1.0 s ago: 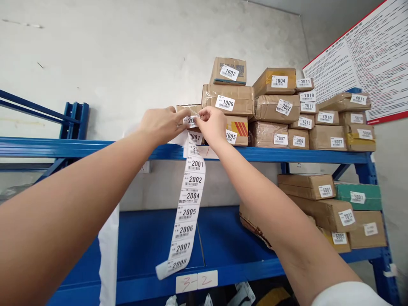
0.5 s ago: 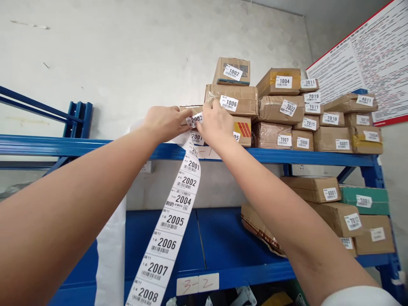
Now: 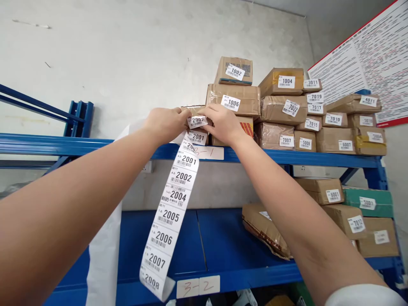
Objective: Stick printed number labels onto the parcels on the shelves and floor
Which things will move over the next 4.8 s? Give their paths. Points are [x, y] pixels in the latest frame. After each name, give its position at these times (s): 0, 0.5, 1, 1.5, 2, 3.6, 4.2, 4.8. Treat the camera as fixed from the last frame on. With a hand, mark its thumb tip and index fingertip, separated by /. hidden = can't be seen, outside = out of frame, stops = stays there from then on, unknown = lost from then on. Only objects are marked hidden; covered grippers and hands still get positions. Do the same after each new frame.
long strip of number labels: [172, 212] [193, 216] [178, 220] [181, 225] [164, 267] hidden [171, 211] [180, 250]
white label numbered 2003: hidden hidden hidden hidden [174, 172] [195, 111] [198, 113] hidden
left hand: [189, 126]/[187, 116] [196, 121]/[191, 117] [194, 126]/[188, 119] [186, 125]/[181, 118] [154, 147]/[156, 173] unknown
right hand: [201, 124]/[197, 119] [200, 120]/[195, 122] [201, 127]/[199, 124] [200, 126]/[196, 119] [172, 190]/[180, 178] [193, 97]/[194, 96] [196, 115]/[196, 116] [210, 204]/[201, 179]

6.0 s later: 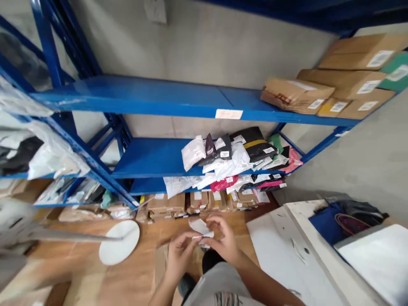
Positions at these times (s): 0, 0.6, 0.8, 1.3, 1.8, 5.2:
long strip of number labels: [203, 235] [196, 233] [193, 240] outside outside [230, 228]
flat cardboard parcel with white shipping label: [163, 263] [163, 263] [163, 263] [163, 263] [163, 263] [241, 206]
left hand: [200, 238]/[201, 240] [200, 233]/[199, 238] [194, 242]/[196, 242] outside [162, 292]/[159, 300] [229, 217]/[229, 218]
right hand: [204, 241]/[210, 228] [203, 230]/[204, 231] [198, 237]/[198, 239] outside [164, 290]/[165, 291] [248, 217]/[252, 217]

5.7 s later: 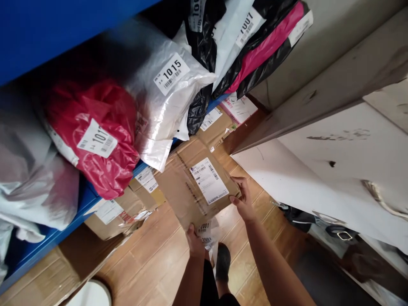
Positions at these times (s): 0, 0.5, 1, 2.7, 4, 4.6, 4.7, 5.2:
long strip of number labels: [207, 234] [204, 217] [190, 202] hidden hidden hidden hidden hidden
flat cardboard parcel with white shipping label: [198, 183] [194, 168] [181, 160] hidden hidden hidden hidden hidden
left hand: [191, 223]/[194, 213] [194, 202]/[190, 199] [176, 185]/[173, 181] unknown
right hand: [231, 197]/[233, 182] [225, 172]/[225, 165] [209, 157]/[206, 153] unknown

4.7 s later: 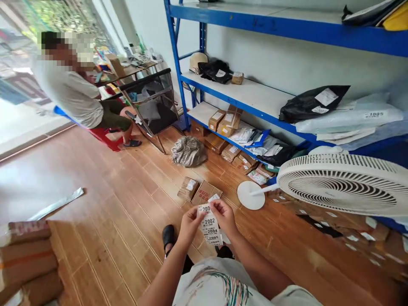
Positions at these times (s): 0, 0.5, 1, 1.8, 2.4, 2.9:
long strip of number labels: [210, 226] [183, 218] [192, 212] [186, 213] [189, 209] [186, 211]
left hand: [204, 211]/[207, 214] [186, 215]/[183, 218] [195, 210]/[194, 211] [188, 211]/[187, 213] [189, 203]/[189, 207] [187, 205]/[185, 207]
right hand: [211, 206]/[211, 206] [187, 212]/[187, 217] [197, 207]/[197, 208] [200, 207]/[200, 209] [190, 204]/[190, 204] [187, 205]/[188, 205]

